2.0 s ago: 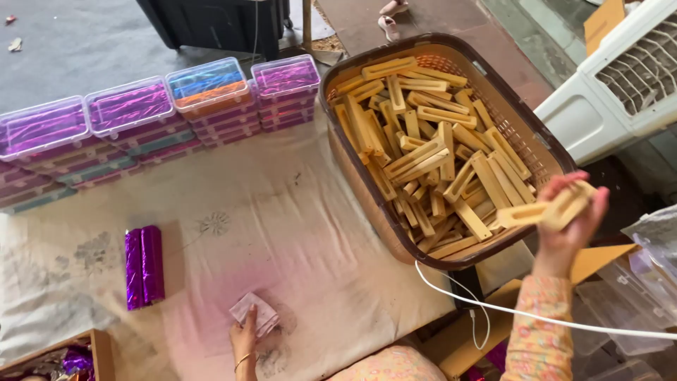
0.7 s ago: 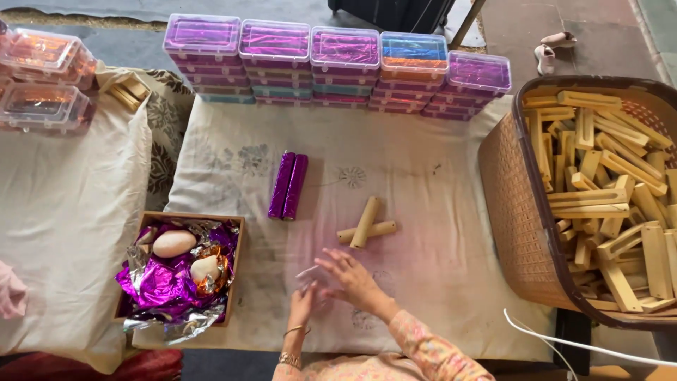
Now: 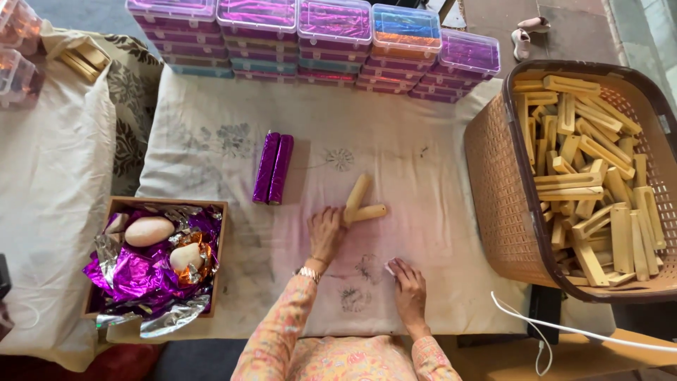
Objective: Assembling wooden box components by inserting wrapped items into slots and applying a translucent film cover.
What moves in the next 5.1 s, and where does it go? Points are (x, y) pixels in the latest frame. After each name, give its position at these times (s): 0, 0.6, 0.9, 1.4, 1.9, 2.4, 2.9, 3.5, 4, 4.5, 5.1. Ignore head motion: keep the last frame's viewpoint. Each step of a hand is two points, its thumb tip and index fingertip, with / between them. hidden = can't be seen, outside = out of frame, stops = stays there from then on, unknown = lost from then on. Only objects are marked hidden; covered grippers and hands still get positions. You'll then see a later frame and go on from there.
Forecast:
slotted wooden block: (366, 214) (357, 215) (365, 231) (362, 228) (366, 230) (367, 231) (360, 231) (362, 231) (365, 229) stops
slotted wooden block: (357, 198) (342, 187) stops
folded pale pink sandpaper: (394, 266) (395, 266) (388, 239) (379, 216) (377, 230) (383, 228) (381, 221) (381, 222) (372, 231) (352, 233) (363, 236)
left hand: (344, 230)/(340, 207) (338, 229)/(332, 217) (339, 230)/(343, 235) (337, 235)/(344, 242) (340, 235)/(345, 238) (338, 234)/(343, 238) stops
right hand: (397, 275)/(393, 261) (399, 272)/(392, 259) (388, 244)/(391, 230) (381, 231)/(370, 215) (382, 236)/(374, 227) (389, 237)/(378, 226) (380, 237)/(371, 217) (386, 239)/(374, 217) (379, 246)/(367, 230) (368, 248)/(353, 226) (371, 247)/(361, 232)

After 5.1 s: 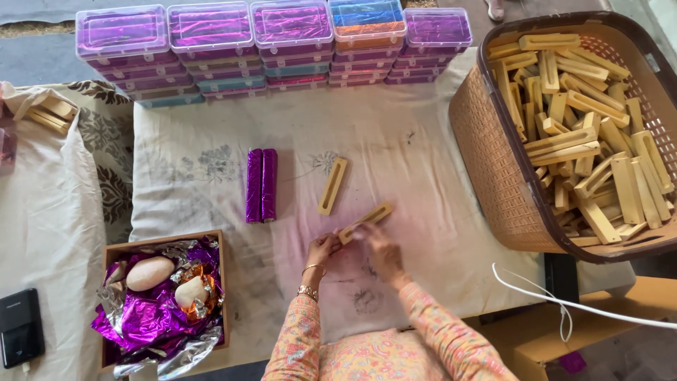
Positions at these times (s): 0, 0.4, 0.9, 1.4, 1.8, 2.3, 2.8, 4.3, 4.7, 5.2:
folded pale pink sandpaper: (361, 232) (352, 239) (361, 234) (379, 218) (375, 208) (362, 222) (344, 235) (364, 231) (385, 214) (378, 212)
right hand: (371, 241)/(358, 228) (366, 247)/(354, 234) (367, 241)/(359, 231) (383, 230)/(375, 218) (382, 230)/(366, 208) (373, 238)/(354, 221) (363, 246)/(346, 229) (373, 238)/(364, 227) (384, 231)/(377, 215) (387, 231)/(374, 207)

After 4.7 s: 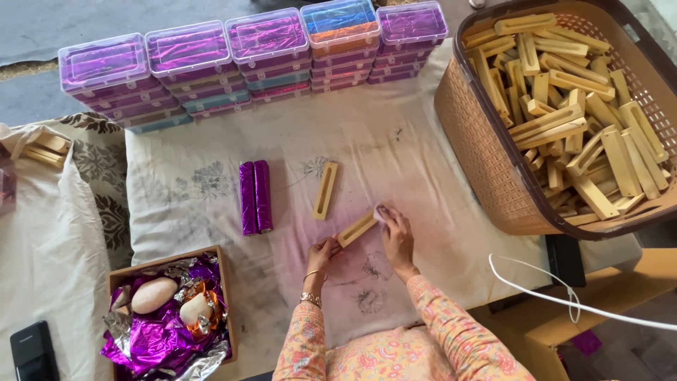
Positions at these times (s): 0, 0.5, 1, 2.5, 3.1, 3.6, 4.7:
folded pale pink sandpaper: (380, 214) (373, 212) (364, 222) (347, 240) (346, 237) (360, 232) (367, 216)
right hand: (380, 230)/(371, 215) (384, 230)/(368, 207) (379, 238)/(360, 217) (363, 248)/(347, 233) (362, 247)/(347, 230) (368, 241)/(358, 229) (373, 232)/(361, 213)

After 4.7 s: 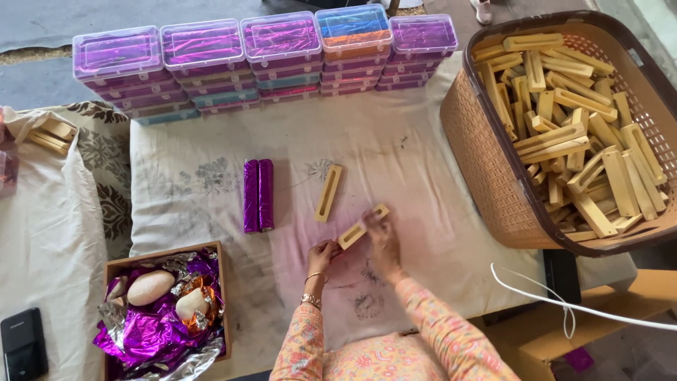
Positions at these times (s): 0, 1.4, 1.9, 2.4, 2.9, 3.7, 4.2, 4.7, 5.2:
folded pale pink sandpaper: (369, 219) (350, 240) (347, 241) (354, 242) (379, 230) (356, 242) (348, 247) (355, 247) (354, 246)
left hand: (335, 237)/(339, 240) (335, 239)/(339, 240) (336, 238)/(339, 241) (337, 238)/(341, 241) (339, 238)/(342, 238) (346, 235)/(338, 225) unknown
right hand: (374, 236)/(363, 216) (365, 254)/(348, 233) (363, 256)/(346, 235) (368, 251)/(354, 235) (378, 241)/(370, 227) (359, 245)/(355, 237) (358, 249)/(349, 241) stops

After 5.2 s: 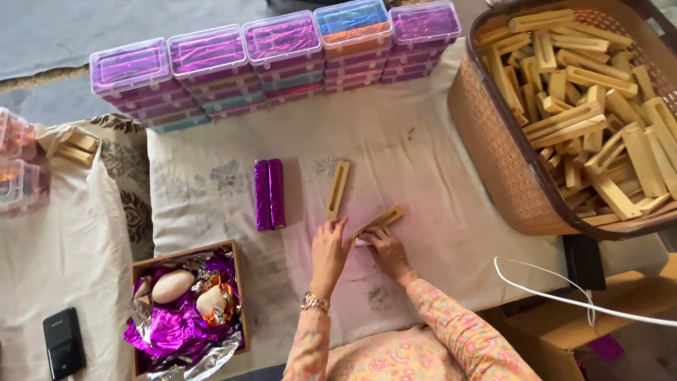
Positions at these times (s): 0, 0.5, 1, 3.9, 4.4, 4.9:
folded pale pink sandpaper: (363, 240) (372, 222) (366, 222) (365, 230) (362, 227) (352, 232)
left hand: (352, 237)/(347, 218) (353, 235)/(351, 231) (346, 233)/(348, 230) unknown
right hand: (369, 245)/(361, 235) (374, 231)/(372, 217) (377, 234)/(365, 216) (376, 237)/(364, 224) (375, 234)/(361, 220) (369, 241)/(353, 227)

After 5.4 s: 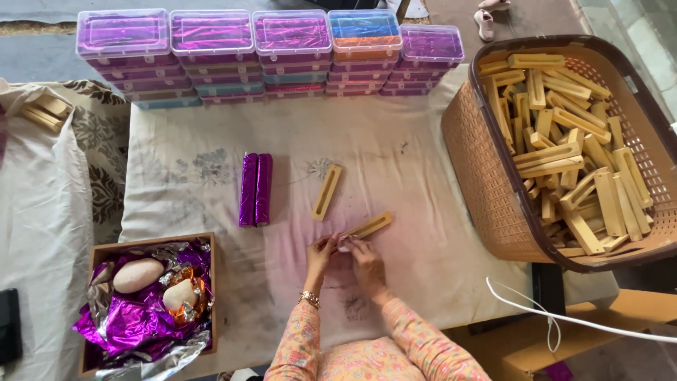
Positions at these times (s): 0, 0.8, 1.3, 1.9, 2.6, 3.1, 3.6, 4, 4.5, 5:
folded pale pink sandpaper: (346, 244) (382, 221) (379, 215) (380, 216) (380, 216) (362, 228) (347, 238) (353, 233) (380, 217) (379, 221)
left hand: (335, 235)/(338, 235) (336, 234)/(338, 236) (333, 235)/(337, 237) (332, 233)/(336, 235) (342, 251)/(335, 238) stops
right hand: (358, 251)/(349, 239) (382, 236)/(376, 219) (386, 233)/(376, 212) (391, 228)/(380, 208) (385, 231)/(375, 214) (370, 236)/(358, 225) (359, 244)/(347, 230) (367, 242)/(353, 228) (379, 226)/(370, 215) (381, 224)/(370, 213)

